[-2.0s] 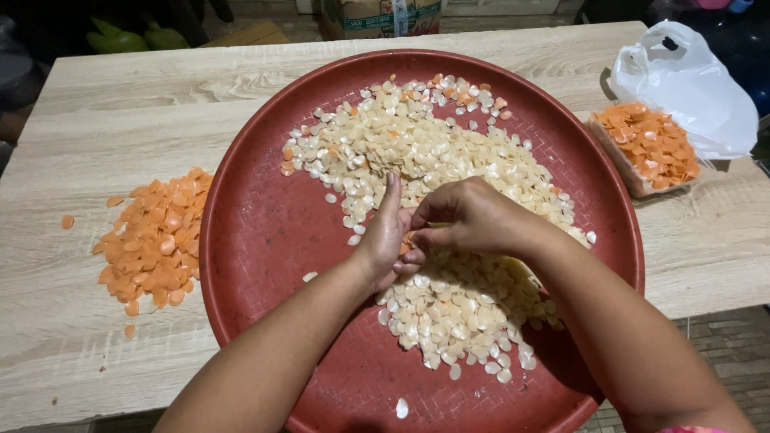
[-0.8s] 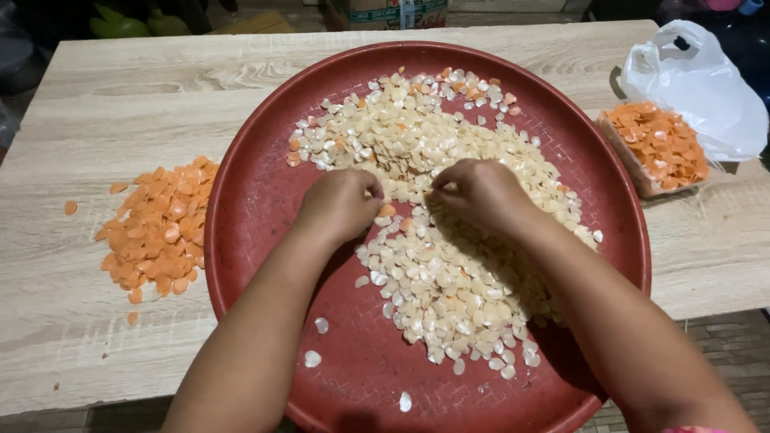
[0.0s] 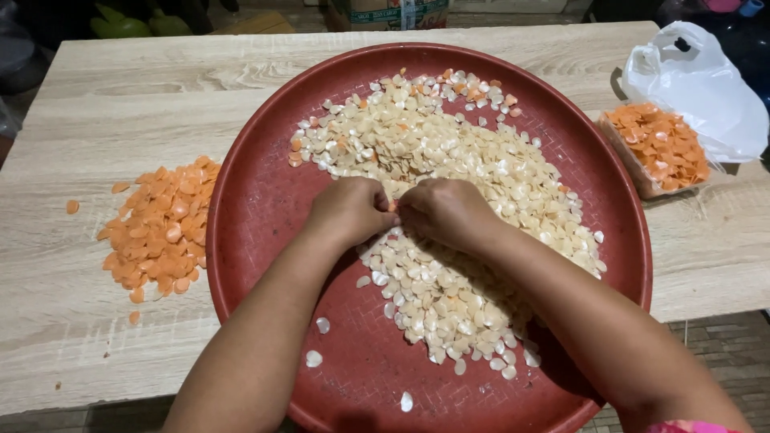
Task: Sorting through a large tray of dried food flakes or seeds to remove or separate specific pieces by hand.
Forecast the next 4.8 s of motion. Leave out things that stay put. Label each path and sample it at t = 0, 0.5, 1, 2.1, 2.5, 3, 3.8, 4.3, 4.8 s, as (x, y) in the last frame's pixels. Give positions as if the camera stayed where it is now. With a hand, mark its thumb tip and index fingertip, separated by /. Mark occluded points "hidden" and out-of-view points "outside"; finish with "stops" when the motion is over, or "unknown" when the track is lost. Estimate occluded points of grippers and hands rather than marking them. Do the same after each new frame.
first handful of orange flakes: hidden hidden (356, 184) (429, 245) (435, 246) hidden hidden hidden hidden
second handful of orange flakes: hidden hidden (456, 186) (469, 201) hidden hidden hidden hidden hidden
left hand: (394, 224)/(385, 220) (390, 214)/(385, 213) (365, 162)/(373, 161) (431, 211)/(446, 221) (433, 190)/(445, 220) (405, 157)/(414, 181) (128, 180)/(117, 189) (211, 143)/(201, 137) (431, 219)/(439, 192)
right hand: (406, 220)/(401, 208) (406, 224)/(396, 215) (458, 163)/(433, 165) (453, 184)/(464, 174) (443, 197)/(412, 197) (502, 194)/(437, 136) (455, 201)/(449, 193) (453, 276)/(447, 262) (481, 205)/(481, 176)

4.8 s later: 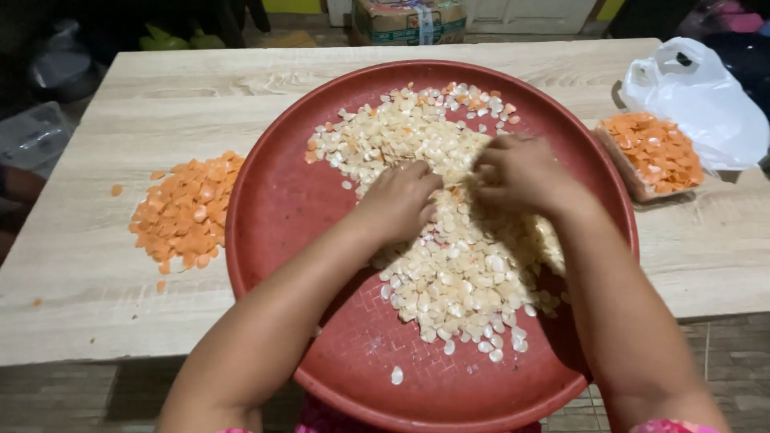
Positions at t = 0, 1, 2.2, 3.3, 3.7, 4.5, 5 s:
heap of cream flakes: (448, 204) (442, 203) (448, 201) (434, 216) stops
left hand: (430, 212)/(439, 188) (364, 204)/(380, 178) (427, 254)/(436, 220) (386, 190)/(398, 185) (347, 175)/(354, 168) (341, 152)/(348, 150) (410, 202)/(411, 197)
right hand: (478, 202)/(480, 176) (498, 184)/(494, 158) (484, 173)/(484, 161) (420, 211)/(412, 198) (427, 209)/(430, 200) (427, 203)/(425, 193) (474, 155)/(467, 154)

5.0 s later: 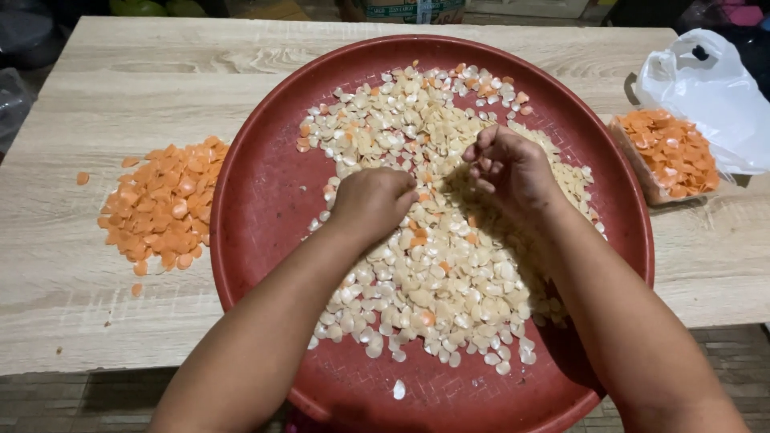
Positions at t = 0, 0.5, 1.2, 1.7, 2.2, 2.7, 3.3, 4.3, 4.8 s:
third handful of orange flakes: hidden hidden hidden hidden hidden (502, 172) hidden (475, 203) hidden
left hand: (414, 199)/(414, 192) (402, 203)/(401, 202) (409, 220)/(411, 216) (414, 226)/(413, 221) (416, 226)/(417, 226) (392, 181)/(395, 181) (424, 236)/(423, 231) (414, 207)/(409, 212) (425, 193)/(424, 197)
right hand: (485, 150)/(477, 148) (426, 200)/(423, 193) (427, 245)/(422, 234) (498, 167)/(483, 159) (480, 225)/(476, 212) (507, 173)/(492, 162) (446, 217)/(442, 209) (476, 208)/(473, 206) (489, 243)/(483, 233)

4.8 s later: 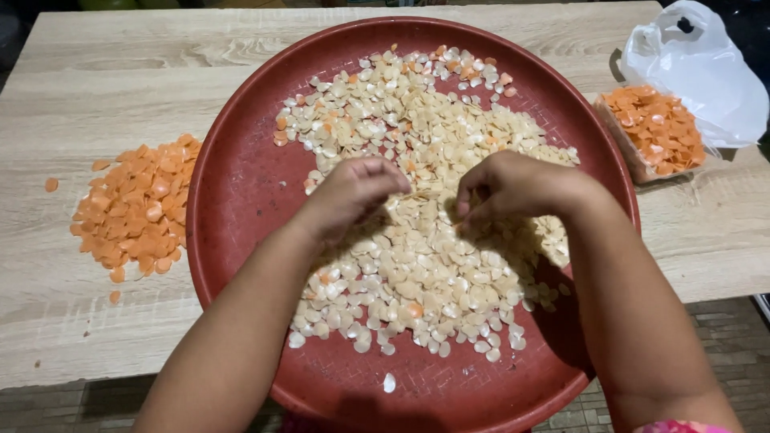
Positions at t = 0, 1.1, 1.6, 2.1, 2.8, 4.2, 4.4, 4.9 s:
left hand: (408, 184)/(406, 189) (425, 237)/(429, 231) (398, 210)/(411, 206) (425, 212)/(430, 197) (426, 202)/(433, 191) (360, 179)/(365, 171) (355, 159)/(357, 153) (370, 169)/(374, 166)
right hand: (476, 232)/(471, 222) (495, 224)/(489, 211) (482, 221)/(482, 210) (461, 183)/(456, 178) (456, 184)/(458, 176) (416, 173)/(412, 161) (420, 173)/(415, 163) (469, 120)/(468, 118)

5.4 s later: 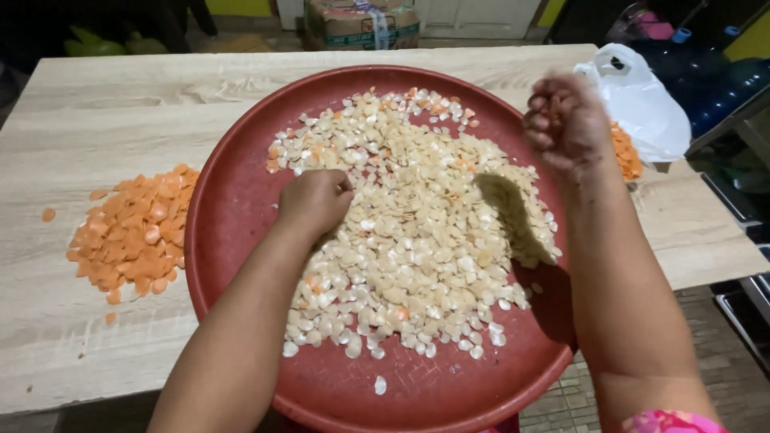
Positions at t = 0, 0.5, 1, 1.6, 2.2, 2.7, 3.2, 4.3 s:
left hand: (345, 192)/(352, 201) (368, 199)/(368, 195) (347, 265)/(350, 258) (394, 318)/(397, 314) (387, 204)/(387, 223) (355, 226)/(359, 213) (324, 265)/(330, 261) (345, 292)/(350, 302)
right hand: (544, 79)/(545, 93) (455, 196)/(454, 191) (449, 196)/(450, 187) (491, 169)/(494, 162) (457, 194)/(456, 185) (455, 200)/(459, 186) (460, 200)/(463, 195) (451, 198)/(448, 196)

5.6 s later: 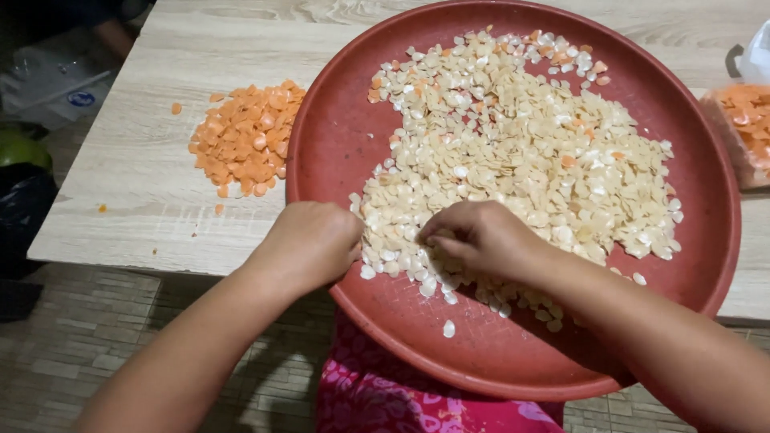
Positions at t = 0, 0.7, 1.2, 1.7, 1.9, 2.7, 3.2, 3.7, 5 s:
left hand: (360, 248)/(343, 247) (335, 226)/(337, 217) (340, 232)/(331, 227) (349, 228)/(336, 223) (351, 229)/(343, 223) (355, 248)/(348, 243) (353, 247)/(346, 246) (383, 259)/(369, 248) (429, 203)/(461, 201)
right hand: (434, 247)/(423, 239) (439, 232)/(427, 210) (407, 226)/(415, 217) (365, 217)/(361, 205) (374, 208)/(367, 197) (449, 259)/(447, 253) (445, 229)/(442, 225) (450, 241)/(445, 229) (435, 278)/(417, 243)

